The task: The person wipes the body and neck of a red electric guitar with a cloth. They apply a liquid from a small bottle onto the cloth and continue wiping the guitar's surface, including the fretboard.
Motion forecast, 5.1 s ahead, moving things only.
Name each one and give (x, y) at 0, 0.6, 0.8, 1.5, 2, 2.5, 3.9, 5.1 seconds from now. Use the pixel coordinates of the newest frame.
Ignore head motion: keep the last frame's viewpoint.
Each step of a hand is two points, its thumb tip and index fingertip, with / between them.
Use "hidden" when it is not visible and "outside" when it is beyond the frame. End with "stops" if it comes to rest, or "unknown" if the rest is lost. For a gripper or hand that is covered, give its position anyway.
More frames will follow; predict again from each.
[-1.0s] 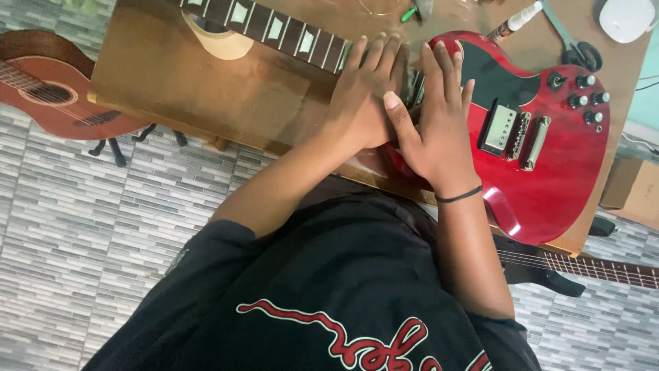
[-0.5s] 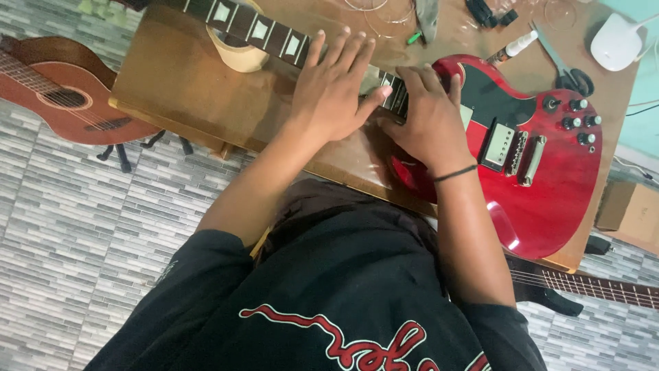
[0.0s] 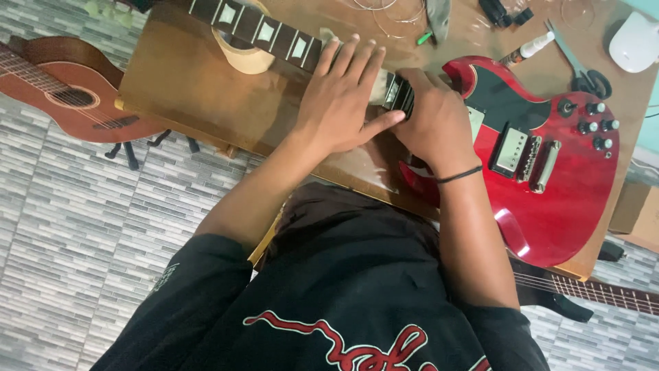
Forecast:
small beige wiping cloth: (358, 72) (344, 66) (330, 61) (335, 55) (302, 45) (290, 44) outside outside
left hand: (402, 116)/(380, 47) (373, 131)/(366, 44) (359, 129)/(357, 51) (370, 99)/(358, 33) (361, 90)/(325, 17) (352, 108)/(313, 31) (257, 47)/outside (222, 36)/outside
right hand: (395, 111)/(400, 71) (379, 102)/(385, 57) (373, 100)/(384, 56) (367, 90)/(377, 56) (362, 97)/(375, 54) (360, 97)/(375, 56) (267, 50)/(271, 17) (260, 47)/(264, 3)

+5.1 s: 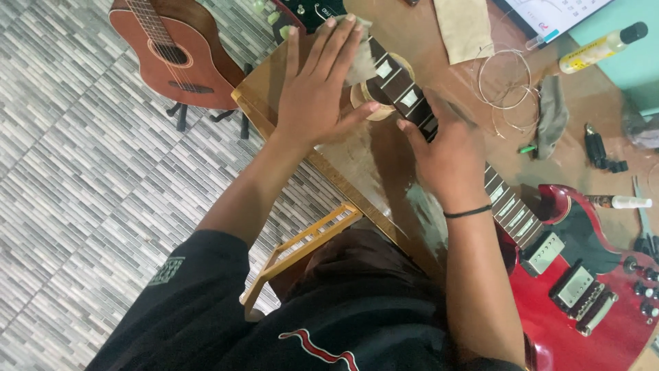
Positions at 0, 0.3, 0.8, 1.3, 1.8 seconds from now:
small beige wiping cloth: (345, 49) (346, 35) (349, 37) (356, 41) (373, 49)
left hand: (382, 105)/(361, 28) (388, 67)/(370, 6) (390, 67)/(370, 13) (389, 65)/(373, 11) (402, 67)/(386, 15)

